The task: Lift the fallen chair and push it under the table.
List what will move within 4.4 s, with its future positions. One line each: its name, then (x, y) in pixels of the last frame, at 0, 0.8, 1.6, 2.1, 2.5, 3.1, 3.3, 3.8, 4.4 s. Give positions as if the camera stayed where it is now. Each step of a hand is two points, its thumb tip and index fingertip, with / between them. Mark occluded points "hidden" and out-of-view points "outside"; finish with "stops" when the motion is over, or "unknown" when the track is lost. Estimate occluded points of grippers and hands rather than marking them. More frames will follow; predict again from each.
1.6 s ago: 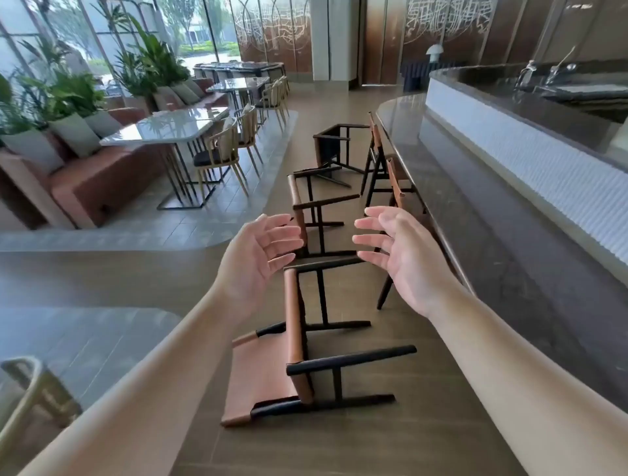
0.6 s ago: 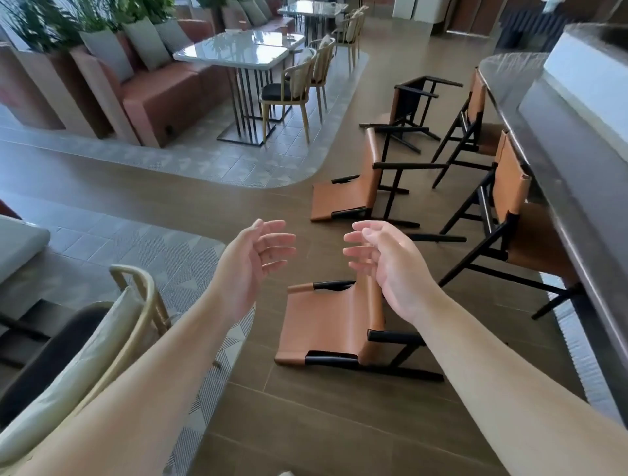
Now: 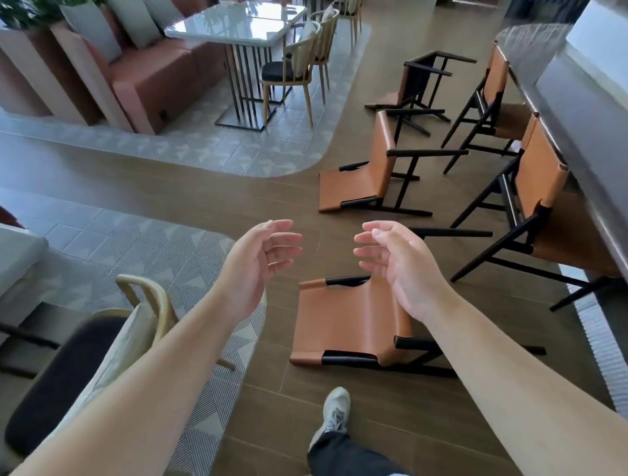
left hand: (272, 226)/(294, 227) (359, 126)/(368, 132) (418, 110)/(429, 113) (373, 83)/(383, 87) (365, 84)/(377, 93) (346, 93)/(359, 105) (337, 94)/(349, 104) (325, 92)/(342, 104) (323, 128)/(334, 141)
right hand: (375, 235)/(362, 230) (409, 147)/(401, 142) (459, 139)/(453, 136) (402, 110)/(405, 111) (382, 107)/(384, 105) (359, 132)/(363, 127) (350, 131)/(355, 125) (328, 127)/(334, 123) (312, 163)/(318, 162)

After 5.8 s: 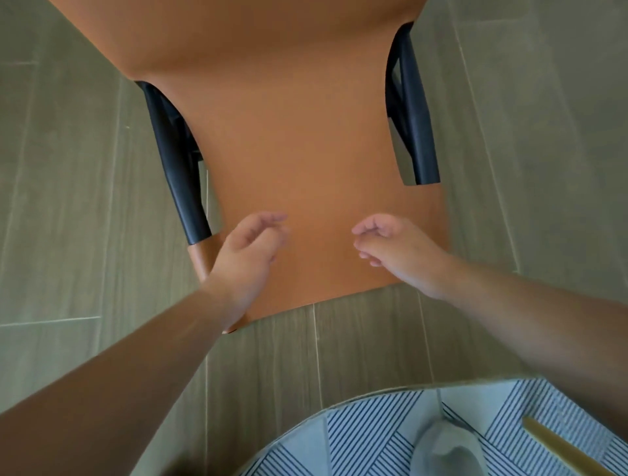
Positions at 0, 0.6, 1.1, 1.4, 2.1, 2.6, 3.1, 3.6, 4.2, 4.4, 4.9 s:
orange leather chair with black frame: (285, 88) (288, 108) (289, 107) (287, 105) (279, 75) (253, 20) outside outside outside outside outside
left hand: (284, 229)/(292, 217) (311, 305)/(315, 252) (286, 311)/(311, 265) (286, 304)/(314, 263) (279, 309)/(311, 266) (227, 299)/(272, 255) (100, 158)/(148, 88) outside unknown
right hand: (354, 242)/(349, 236) (385, 284)/(354, 238) (382, 280)/(350, 247) (379, 280)/(346, 246) (378, 282)/(341, 246) (369, 268)/(324, 239) (389, 122)/(320, 92) outside unknown

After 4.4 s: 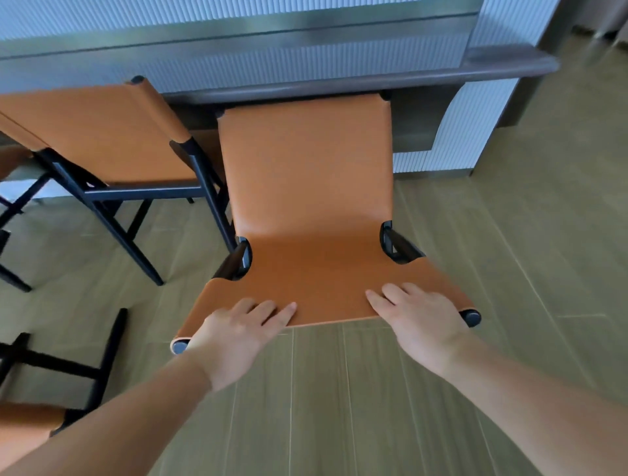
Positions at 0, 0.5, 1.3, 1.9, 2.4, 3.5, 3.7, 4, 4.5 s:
orange leather chair with black frame: (314, 234) (307, 190) (310, 159) (308, 159) (309, 163) (307, 156) stops
left hand: (221, 353)/(273, 314) (232, 222)/(273, 192) (260, 132)/(265, 125) (235, 140)/(255, 127) (234, 147)/(256, 133) (265, 99)/(265, 97) (266, 94)/(266, 93) (268, 95)/(267, 84) (258, 84)/(252, 59)
right hand: (401, 312)/(365, 280) (381, 200)/(360, 195) (374, 135)/(354, 124) (365, 122)/(348, 118) (377, 135)/(358, 127) (350, 99)/(337, 89) (351, 101)/(338, 86) (348, 98)/(343, 84) (348, 79)/(353, 60)

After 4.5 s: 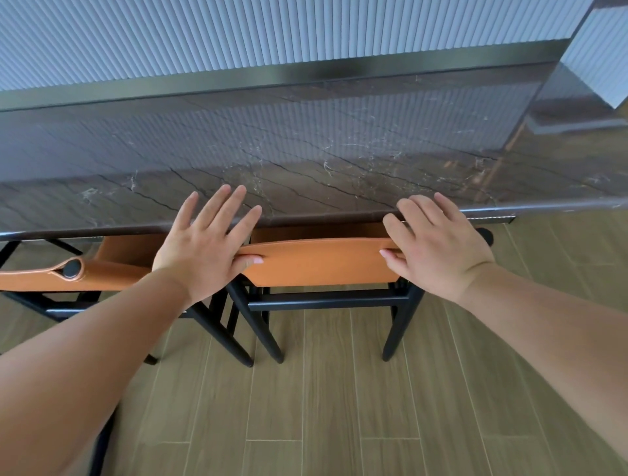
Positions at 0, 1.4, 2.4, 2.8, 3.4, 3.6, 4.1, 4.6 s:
orange leather chair with black frame: (322, 267) (309, 266) outside stops
left hand: (257, 255)/(248, 206) (224, 290)/(213, 228) unknown
right hand: (393, 248)/(402, 218) (337, 298)/(338, 251) unknown

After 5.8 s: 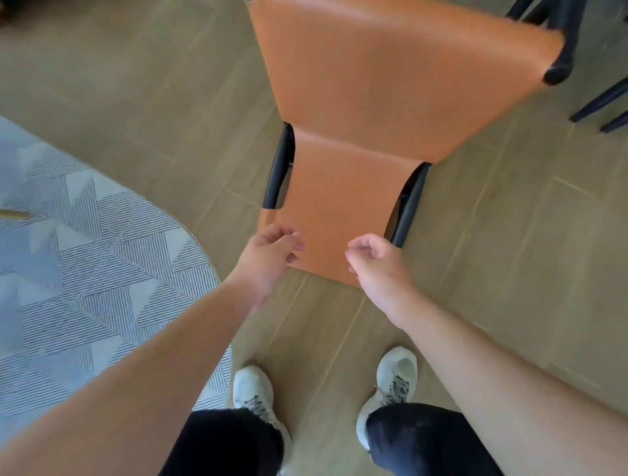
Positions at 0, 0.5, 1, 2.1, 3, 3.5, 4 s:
orange leather chair with black frame: (358, 147) (358, 147) (352, 165) (369, 142) outside outside outside
left hand: (295, 236)/(302, 232) (299, 249)/(301, 250) (288, 267)/(308, 247) (296, 253)/(327, 232) (337, 135)/(406, 88) (342, 12)/outside outside
right hand: (349, 251)/(344, 248) (335, 263)/(335, 260) (351, 287)/(344, 255) (372, 278)/(360, 247) (483, 159)/(452, 112) (539, 55)/(499, 17) outside

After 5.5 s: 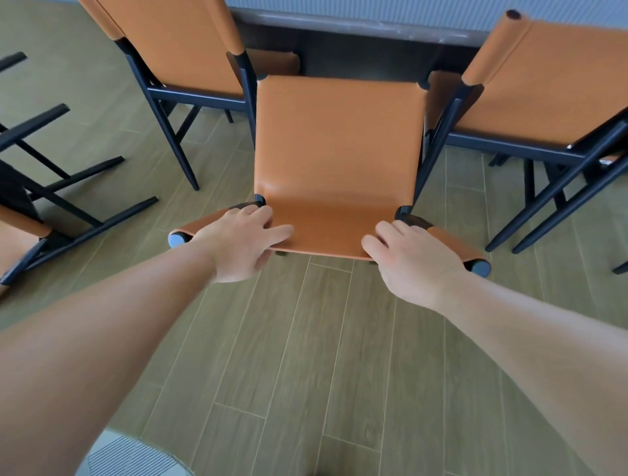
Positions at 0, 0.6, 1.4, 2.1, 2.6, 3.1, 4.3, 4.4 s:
orange leather chair with black frame: (334, 201) (341, 144) (349, 80) (345, 60) (342, 43) (346, 19) outside outside
left hand: (269, 250)/(287, 233) (292, 191)/(305, 140) (304, 105)/(320, 67) (309, 82)/(323, 45) (318, 53)/outside (322, 13)/outside outside outside
right hand: (396, 260)/(379, 249) (375, 193)/(370, 150) (373, 103)/(374, 59) (367, 82)/(377, 43) (372, 58)/(392, 19) (386, 23)/outside outside outside

